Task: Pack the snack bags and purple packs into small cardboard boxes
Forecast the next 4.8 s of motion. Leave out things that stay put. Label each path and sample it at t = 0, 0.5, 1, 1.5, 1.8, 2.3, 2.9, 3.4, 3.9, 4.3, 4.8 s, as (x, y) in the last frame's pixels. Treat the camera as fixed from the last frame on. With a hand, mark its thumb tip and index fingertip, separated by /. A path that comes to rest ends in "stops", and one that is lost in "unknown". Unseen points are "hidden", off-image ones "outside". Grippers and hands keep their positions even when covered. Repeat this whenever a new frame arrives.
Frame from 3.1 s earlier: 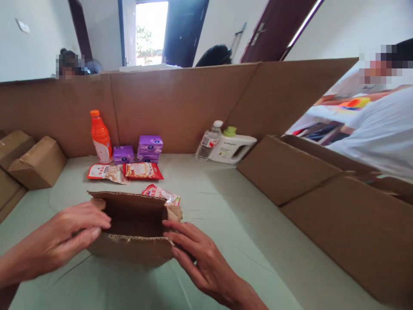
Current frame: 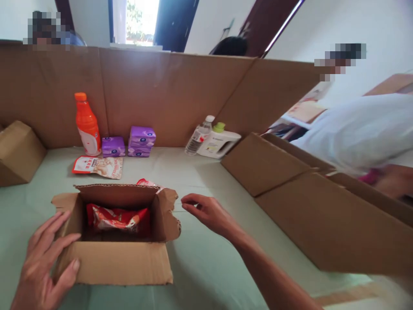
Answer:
small cardboard box with shiny tape: (117, 234) (116, 229) (117, 229) (120, 223) (120, 222) (124, 225) (51, 230) outside outside stops
left hand: (73, 259)/(80, 239) (45, 276)/(38, 240) (70, 258)/(72, 243) (74, 231)/(67, 210) (76, 228)/(75, 209) (79, 228)/(83, 203) (24, 263)/(7, 246) outside (47, 225)/(21, 212) (91, 182)/(86, 171) (120, 186)/(111, 166)
right hand: (182, 204)/(179, 206) (176, 252)/(169, 214) (169, 265)/(150, 214) (159, 236)/(150, 207) (152, 228)/(147, 222) (148, 246)/(140, 212) (87, 210)/(82, 190) (107, 232)/(103, 227) (106, 235)/(98, 228) (145, 208)/(142, 198) (250, 181)/(252, 165)

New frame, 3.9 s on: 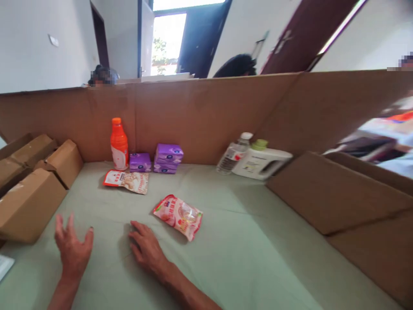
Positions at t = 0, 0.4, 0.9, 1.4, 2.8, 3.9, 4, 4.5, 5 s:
small plain cardboard box: (378, 258) (378, 258) (378, 258) outside (157, 246) (162, 243) (162, 243) (168, 259) (173, 264)
white and beige nut bag with red trim: (126, 181) (126, 181) (126, 181) (126, 181) (126, 181) (146, 203) (147, 202) (164, 190) (169, 217)
pink snack pouch: (179, 215) (179, 215) (179, 215) (179, 215) (198, 207) (199, 226) stops
left hand: (85, 226)/(69, 211) (121, 192)/(118, 181) (148, 199)/(141, 179) (158, 254)/(154, 229) (114, 264)/(104, 216) (98, 283)/(107, 229) (85, 278)/(102, 226) (114, 247)/(125, 237) (141, 259)/(138, 266)
right hand: (134, 247)/(126, 238) (174, 226)/(171, 214) (318, 212)/(319, 192) outside (204, 202)/(204, 202) (147, 194)/(149, 188) (146, 195)/(148, 190) (168, 186)/(174, 188) (181, 225)/(183, 216)

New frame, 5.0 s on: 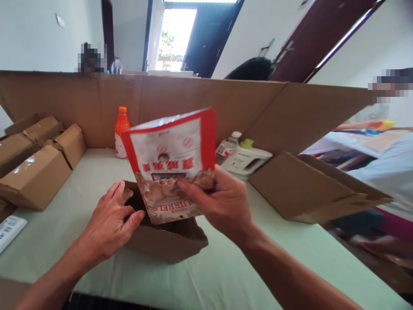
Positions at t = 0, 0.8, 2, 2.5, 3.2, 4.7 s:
small plain cardboard box: (165, 228) (161, 227) (156, 222) (157, 220) (157, 223) (90, 150)
white and beige nut bag with red trim: (172, 168) (142, 223) (156, 206) (156, 206) hidden hidden
left hand: (143, 212)/(138, 222) (123, 209)/(124, 196) (120, 229)/(122, 229) (124, 213)/(121, 198) (124, 216)/(128, 199) (90, 157)/(77, 150)
right hand: (178, 181)/(180, 177) (157, 223)/(155, 226) (184, 248)/(181, 223) (190, 245)/(189, 224) (186, 249)/(180, 215) (121, 205)/(117, 200)

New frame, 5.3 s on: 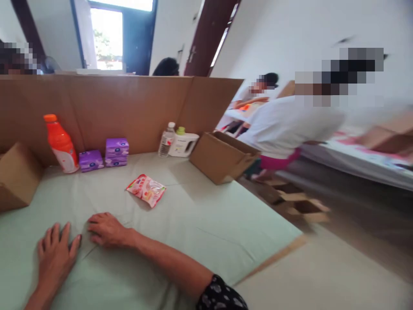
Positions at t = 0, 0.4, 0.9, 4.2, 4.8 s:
small cardboard box with torn tape: (221, 157) (221, 157) (222, 205) (115, 228) (113, 228)
left hand: (75, 236)/(69, 225) (140, 275)/(140, 244) (152, 284)/(147, 243) (76, 280)/(47, 249) (72, 260)/(59, 235)
right hand: (94, 238)/(92, 232) (214, 148)/(215, 148) (266, 233)/(261, 227) (171, 241)/(164, 225) (145, 244)/(138, 219)

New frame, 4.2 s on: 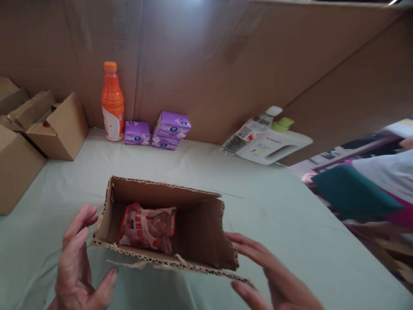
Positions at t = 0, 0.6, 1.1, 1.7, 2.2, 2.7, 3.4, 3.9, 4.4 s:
small cardboard box with torn tape: (166, 228) (159, 223) (161, 230) (155, 218) (153, 221) (153, 220) (27, 190) (30, 181) (28, 176)
left hand: (109, 261)/(86, 230) (106, 239)/(96, 209) (103, 235)/(92, 208) (111, 222)/(106, 197) (111, 218)/(115, 198) (112, 250)/(114, 220) (23, 206)/outside (9, 195)/outside unknown
right hand: (237, 272)/(230, 246) (198, 260)/(203, 231) (226, 259)/(208, 219) (220, 201)/(206, 167) (183, 240)/(173, 219) (190, 217)/(187, 197) (92, 192)/(95, 181) (93, 199)/(93, 186) (93, 196)/(90, 179)

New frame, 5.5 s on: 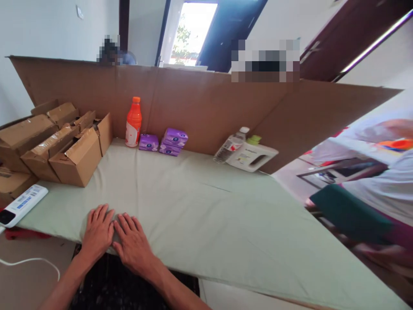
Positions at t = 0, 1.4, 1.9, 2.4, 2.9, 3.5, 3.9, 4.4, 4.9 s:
small cardboard box with torn tape: (77, 157) (77, 157) (77, 157) (77, 157) (82, 163) (91, 161) (80, 160) (79, 161) (78, 154)
pink snack pouch: hidden hidden hidden hidden hidden hidden (83, 169) (75, 136) (148, 156)
left hand: (110, 221)/(114, 211) (145, 211)/(144, 196) (145, 241)/(145, 224) (75, 185)/(78, 184) (62, 168)/(72, 161) (71, 169)/(79, 163) (61, 177)/(70, 172) (63, 175)/(71, 171) (67, 161)/(67, 149)
right hand: (112, 244)/(112, 222) (321, 255)/(326, 266) unknown

